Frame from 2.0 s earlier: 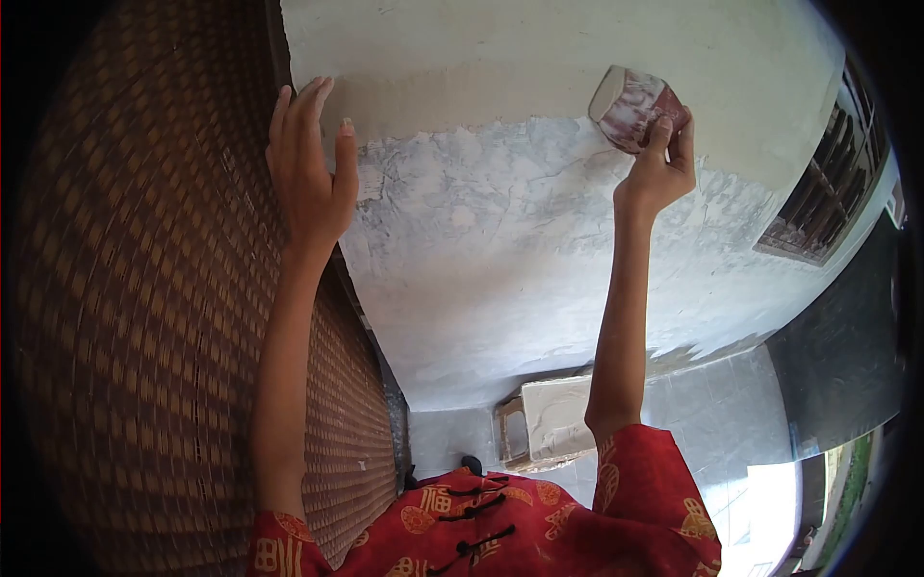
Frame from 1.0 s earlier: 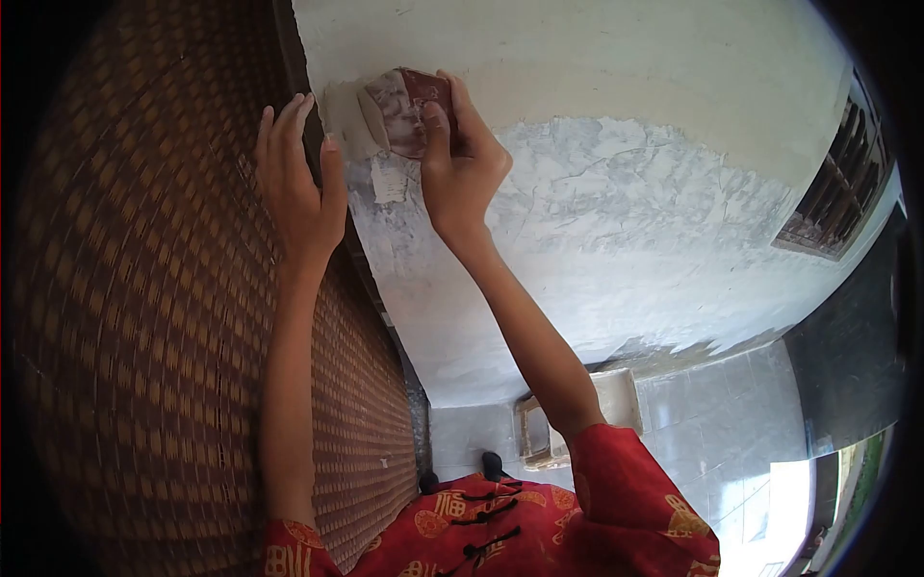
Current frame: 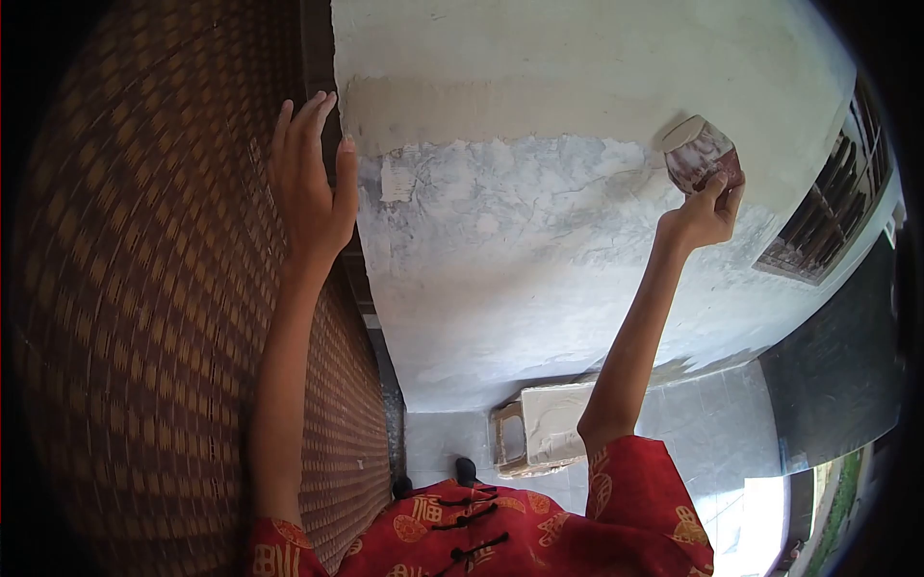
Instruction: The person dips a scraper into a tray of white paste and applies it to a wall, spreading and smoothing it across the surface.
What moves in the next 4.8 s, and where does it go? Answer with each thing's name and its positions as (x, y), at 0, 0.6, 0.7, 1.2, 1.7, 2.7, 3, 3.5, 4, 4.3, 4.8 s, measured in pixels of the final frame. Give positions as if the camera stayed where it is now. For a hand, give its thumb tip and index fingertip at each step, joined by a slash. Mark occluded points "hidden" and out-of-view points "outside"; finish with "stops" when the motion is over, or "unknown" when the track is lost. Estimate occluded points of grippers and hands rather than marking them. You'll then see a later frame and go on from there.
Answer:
maroon paste-covered scraper: (702, 156) (660, 126) (543, 118) (688, 169) (632, 208) (704, 400) (650, 419) (596, 438) (579, 442) stops
left hand: (348, 142)/(332, 98) (345, 145)/(329, 101) (350, 144)/(336, 99) (345, 150)/(333, 105) (407, 203)/(397, 151) (624, 407)/(624, 382) (582, 433)/(575, 415) (556, 462)/(544, 450) (541, 464)/(519, 466) (545, 459)/(533, 464) (542, 461)/(530, 464)
right hand: (708, 160)/(723, 156) (675, 141)/(691, 129) (581, 125)/(600, 103) (706, 189)/(722, 182) (668, 221)/(674, 205) (716, 406)/(719, 395) (659, 420)/(661, 412) (601, 435)/(600, 427) (586, 438)/(580, 433) stops

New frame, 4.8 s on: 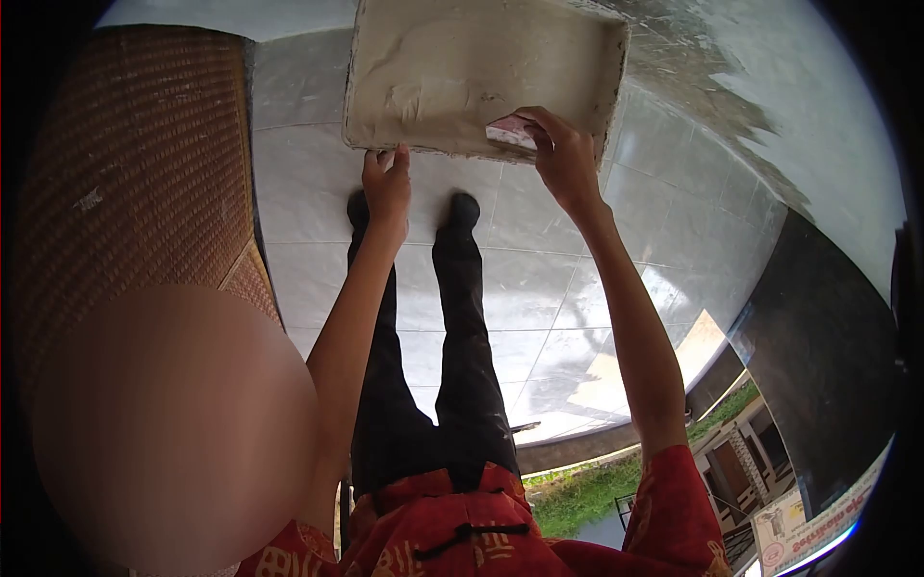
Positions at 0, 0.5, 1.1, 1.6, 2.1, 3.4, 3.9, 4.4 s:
maroon paste-covered scraper: (514, 131) (498, 132) (509, 130) (568, 112) hidden hidden hidden hidden
left hand: (405, 140)/(389, 139) (408, 140)/(391, 141) (410, 141)/(394, 138) (347, 119)/(319, 133) unknown
right hand: (531, 128)/(519, 109) (516, 129)/(499, 114) (521, 115)/(504, 99) (609, 97)/(593, 71) unknown

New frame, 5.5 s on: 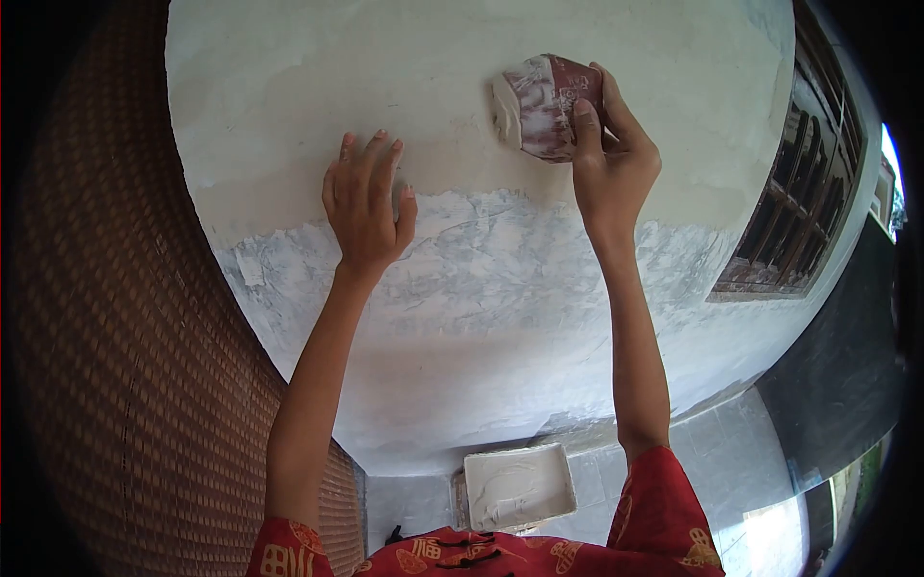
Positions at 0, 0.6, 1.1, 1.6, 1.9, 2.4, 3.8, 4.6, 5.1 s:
maroon paste-covered scraper: (547, 107) (560, 102) (550, 104) (498, 120) (551, 106) (494, 112) (546, 113) (487, 156) (477, 162)
right hand: (582, 105)/(595, 71) (585, 101)/(599, 74) (577, 104)/(591, 74) (544, 111)/(552, 76) (584, 103)/(595, 72) (541, 106)/(550, 72) (579, 113)/(594, 87) (533, 155)/(546, 123) (517, 164)/(533, 133)

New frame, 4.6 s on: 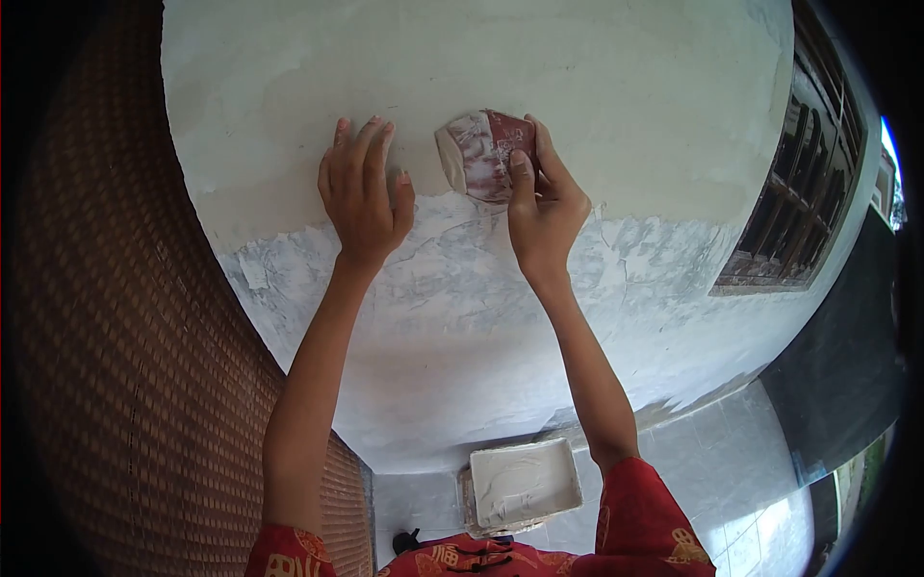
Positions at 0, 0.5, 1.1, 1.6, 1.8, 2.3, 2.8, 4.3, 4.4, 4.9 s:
maroon paste-covered scraper: (487, 154) (477, 161) (586, 140) (596, 138) (517, 128) (503, 144) (496, 137) (513, 131) (573, 136) (590, 170)
right hand: (533, 153)/(546, 120) (517, 162)/(533, 130) (613, 143)/(631, 123) (617, 144)/(631, 126) (556, 133)/(572, 107) (544, 147)/(561, 118) (541, 138)/(559, 109) (550, 134)/(570, 113) (597, 142)/(616, 124) (612, 177)/(629, 160)

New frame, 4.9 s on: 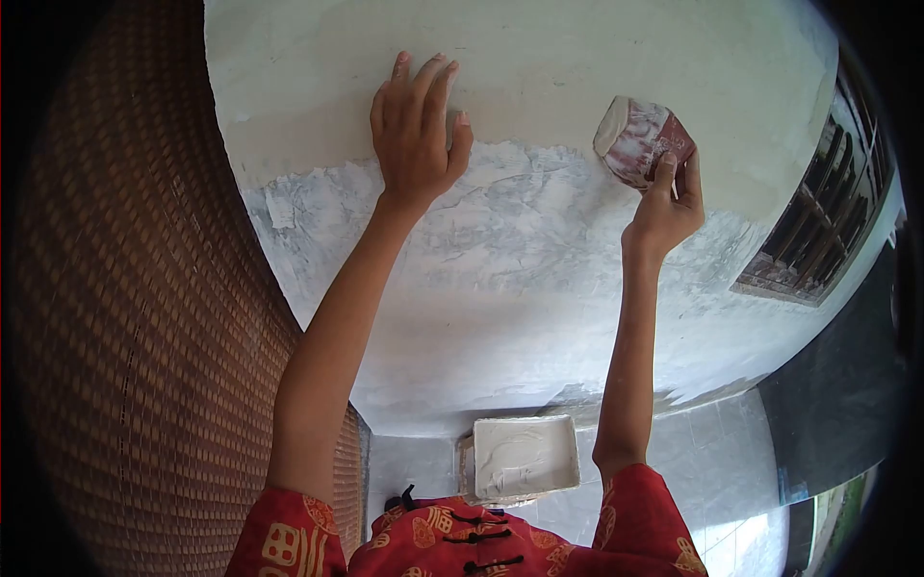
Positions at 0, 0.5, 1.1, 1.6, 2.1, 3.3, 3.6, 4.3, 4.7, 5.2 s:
maroon paste-covered scraper: (644, 143) (649, 172) (701, 365) (653, 435) (587, 463) (528, 477) (525, 480) (526, 481) (536, 472) (584, 430)
left hand: (459, 112)/(453, 65) (455, 155)/(448, 99) (540, 389)/(540, 352) (537, 455)/(529, 430) (521, 492)/(512, 476) (503, 493)/(465, 484) (501, 493)/(463, 484) unknown
right hand: (666, 152)/(681, 140) (685, 187)/(698, 173) (724, 374)/(727, 354) (668, 436)/(671, 424) (597, 460)/(600, 452) (535, 474)/(529, 470) (532, 478)/(526, 473) (534, 478)/(527, 475) (543, 463)/(538, 458) (601, 422)/(592, 413)

